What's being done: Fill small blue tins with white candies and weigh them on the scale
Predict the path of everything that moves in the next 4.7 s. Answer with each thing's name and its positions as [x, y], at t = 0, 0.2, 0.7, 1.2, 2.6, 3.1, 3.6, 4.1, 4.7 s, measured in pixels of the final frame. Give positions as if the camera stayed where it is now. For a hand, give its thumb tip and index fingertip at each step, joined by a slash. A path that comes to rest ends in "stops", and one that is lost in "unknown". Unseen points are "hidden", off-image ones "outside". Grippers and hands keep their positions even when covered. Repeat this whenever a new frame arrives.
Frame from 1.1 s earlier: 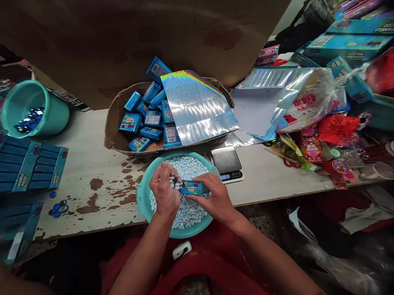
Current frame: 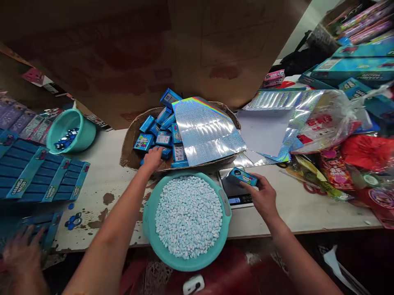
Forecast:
small blue tin: [164, 152] [166, 147] [171, 178] [205, 214] [191, 232] [195, 227] [196, 223] [200, 222] [221, 228]
left hand: [162, 160]/[164, 151] [167, 155]/[170, 150] [159, 178]/[160, 175] [181, 209]/[181, 205] [172, 198]/[174, 207] [174, 193]/[177, 204] [174, 191]/[181, 205] [172, 195]/[181, 204] [203, 201]/[200, 201]
right hand: [242, 181]/[249, 175] [242, 183]/[251, 174] [233, 198]/[241, 184] [204, 222]/[212, 204] [190, 235]/[193, 221] [192, 229]/[196, 216] [193, 225]/[197, 212] [196, 227]/[200, 213] [219, 236]/[225, 220]

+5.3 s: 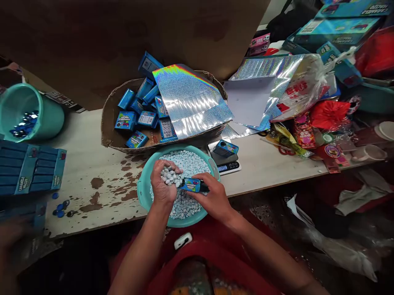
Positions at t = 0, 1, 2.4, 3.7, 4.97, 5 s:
small blue tin: [226, 149] [226, 149] [226, 149] [206, 164] [230, 146] [230, 146]
small blue tin: [193, 185] [193, 179] [264, 159] stops
left hand: [165, 162]/[168, 168] [174, 151]/[175, 161] [172, 158]/[175, 164] [175, 151]/[175, 154] [190, 171]/[187, 168] [191, 171]/[188, 169]
right hand: [189, 190]/[192, 179] [190, 183]/[193, 173] [257, 162]/[277, 157] [205, 167]/[210, 156] [249, 162]/[252, 158] [249, 164]/[251, 160]

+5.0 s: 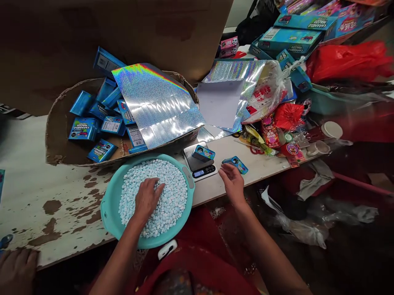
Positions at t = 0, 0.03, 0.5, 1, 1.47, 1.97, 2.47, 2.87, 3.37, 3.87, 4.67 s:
small blue tin: [204, 153] [204, 153] [204, 153] [204, 153] [203, 153] [112, 191] [71, 210] [30, 239] stops
small blue tin: [236, 166] [236, 166] [236, 166] [236, 166] [236, 166] [236, 166] [206, 156] [201, 154] [201, 154] [201, 154] [185, 168]
small blue tin: [84, 129] [84, 129] [84, 129] [84, 129] [84, 129] [84, 129] [84, 129] [84, 129] [115, 159] [235, 181] [233, 172]
left hand: [162, 185]/[160, 181] [163, 185]/[161, 182] [151, 184]/[151, 186] [148, 180]/[148, 180] [159, 185]/[159, 176] [116, 198]/[94, 187] [78, 207]/[60, 204] [98, 141]/[81, 128] [111, 169]/[98, 155] [173, 200]/[171, 185] [126, 165]/[134, 182]
right hand: [220, 170]/[223, 165] [220, 172]/[223, 167] [219, 182]/[221, 178] [213, 171]/[218, 166] [203, 158]/[209, 149] [217, 162]/[236, 146] [202, 159]/[208, 151] [213, 162]/[222, 151] [212, 181]/[218, 169] [232, 183]/[245, 178] [182, 176]/[186, 161]

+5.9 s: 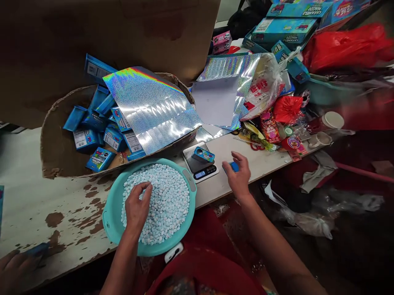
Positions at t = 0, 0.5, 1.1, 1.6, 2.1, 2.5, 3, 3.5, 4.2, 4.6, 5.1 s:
small blue tin: [203, 156] [203, 156] [203, 156] [203, 154] [166, 197] [174, 187] [204, 157] stops
small blue tin: [234, 167] [234, 167] [234, 167] [234, 167] [234, 167] [234, 167] [234, 167] [270, 172] [248, 197] [240, 190] [236, 185]
left hand: [151, 186]/[151, 185] [165, 176]/[166, 177] [200, 156]/[200, 148] [168, 185]/[165, 191] [122, 180]/[134, 193] [123, 178]/[135, 191] [158, 179]/[157, 175] [172, 170]/[172, 168] [199, 162]/[202, 144] [185, 161]/[185, 153] [159, 190]/[160, 194]
right hand: [225, 163]/[233, 153] [230, 173]/[249, 165] [234, 178]/[254, 170] [202, 160]/[207, 153] [169, 202]/[165, 192] [178, 195]/[178, 182] [208, 164]/[214, 150] [275, 179]/[279, 169] [258, 201]/[247, 190] [244, 195]/[240, 186] [238, 187]/[238, 181]

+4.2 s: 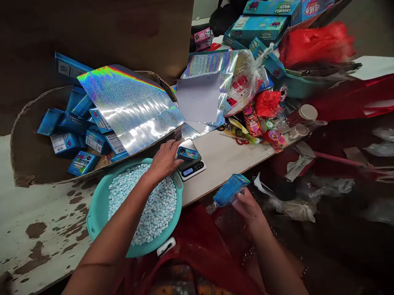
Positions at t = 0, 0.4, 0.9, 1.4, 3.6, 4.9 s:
small blue tin: [231, 190] [224, 183] [221, 179] [217, 176] [144, 213] [145, 196]
left hand: [182, 159]/[183, 142] [167, 160]/[167, 152] [145, 191]/[146, 194] [183, 149]/[185, 150] unknown
right hand: [237, 193]/[229, 183] [225, 188]/[223, 180] [221, 181]/[221, 176] [214, 178]/[216, 171] [127, 245]/[126, 230] [136, 221]/[133, 208]

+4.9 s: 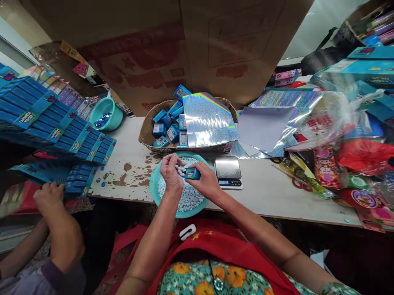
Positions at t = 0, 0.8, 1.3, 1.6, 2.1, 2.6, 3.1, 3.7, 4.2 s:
small blue tin: [191, 173] [196, 173] [197, 174] [191, 176] [187, 174] [187, 172] [188, 170] [232, 162] [231, 163]
left hand: [177, 155]/[176, 158] [180, 170]/[176, 170] [175, 160]/[177, 166] [170, 154]/[171, 158] [169, 151]/[171, 157] [169, 149]/[172, 156] [174, 146]/[175, 154] [169, 143]/[167, 138] [171, 139]/[164, 130]
right hand: [186, 178]/[188, 170] [191, 177]/[194, 168] [194, 178]/[196, 170] [188, 179]/[187, 171] [183, 177]/[184, 169] [184, 173]/[185, 166] [185, 171]/[185, 164] [229, 162]/[236, 160] [218, 176]/[226, 165]

